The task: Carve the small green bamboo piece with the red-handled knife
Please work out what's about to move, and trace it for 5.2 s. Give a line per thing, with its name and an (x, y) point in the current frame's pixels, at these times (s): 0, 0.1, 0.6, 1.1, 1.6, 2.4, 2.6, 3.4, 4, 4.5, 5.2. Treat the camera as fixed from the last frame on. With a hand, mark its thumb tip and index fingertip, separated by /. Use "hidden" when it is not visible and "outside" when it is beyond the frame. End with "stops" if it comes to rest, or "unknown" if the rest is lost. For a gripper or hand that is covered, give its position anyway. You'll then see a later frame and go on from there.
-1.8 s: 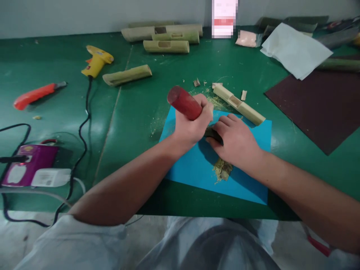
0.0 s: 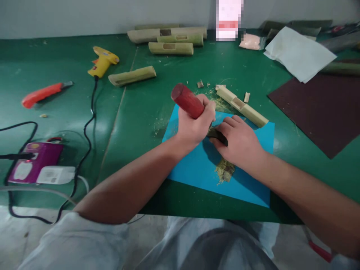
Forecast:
left hand: (219, 98)/(208, 117) (220, 98)/(208, 115) (222, 105)/(211, 119) (214, 106)/(207, 125) (219, 104)/(211, 122) (212, 100)/(209, 120) (215, 101)/(210, 120) (215, 103)/(211, 119) (218, 105)/(211, 120) (215, 106)/(210, 120) (216, 105)/(209, 117)

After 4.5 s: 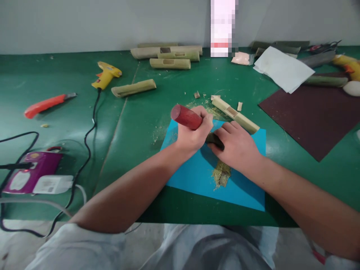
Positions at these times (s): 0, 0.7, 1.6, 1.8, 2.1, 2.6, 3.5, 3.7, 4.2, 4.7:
red-handled carving knife: (191, 120) (193, 117) (189, 113) (191, 114) (193, 115) (185, 111) (190, 112) (191, 113) (186, 112) (189, 113)
left hand: (210, 116)/(206, 127) (211, 114)/(204, 125) (210, 113)/(206, 124) (210, 115)/(206, 124) (210, 117)/(206, 125) (205, 114)/(203, 122) (209, 111)/(205, 123) (210, 112)/(204, 124) (207, 113)/(201, 126) (211, 107)/(203, 124)

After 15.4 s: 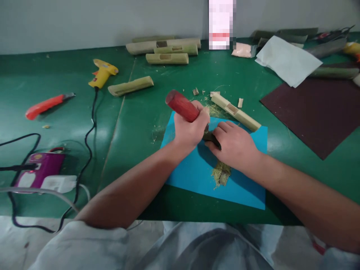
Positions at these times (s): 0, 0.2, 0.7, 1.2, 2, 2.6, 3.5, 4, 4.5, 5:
red-handled carving knife: (187, 110) (189, 110) (181, 107) (192, 111) (184, 104) (168, 112) (187, 121) (160, 92) (165, 125) (168, 137)
small green bamboo piece: (209, 137) (209, 137) (208, 136) (210, 138) (208, 138) (201, 140) (209, 141) (198, 142) (197, 145) (200, 146)
left hand: (208, 108)/(202, 122) (210, 109)/(202, 122) (205, 107)/(200, 123) (212, 109)/(203, 122) (206, 106)/(203, 120) (196, 108)/(192, 126) (210, 116)/(200, 130) (196, 96)/(191, 121) (190, 127)/(192, 126) (194, 140)/(196, 139)
right hand: (207, 141)/(213, 140) (208, 141)/(213, 140) (207, 141)/(214, 142) (208, 142)/(213, 140) (207, 144)/(215, 141) (207, 148)/(213, 145) (208, 145)/(213, 143) (208, 147)/(210, 143) (213, 144)/(209, 139) (214, 143)/(211, 142)

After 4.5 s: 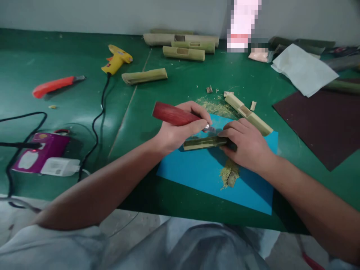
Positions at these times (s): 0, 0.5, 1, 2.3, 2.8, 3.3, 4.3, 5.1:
red-handled carving knife: (183, 118) (184, 130) (185, 135) (177, 145) (174, 145) (176, 145) (178, 144) (175, 139)
left hand: (208, 123)/(208, 122) (211, 137)/(211, 136) (211, 143)/(211, 139) (207, 145)/(200, 151) (205, 144)/(197, 149) unknown

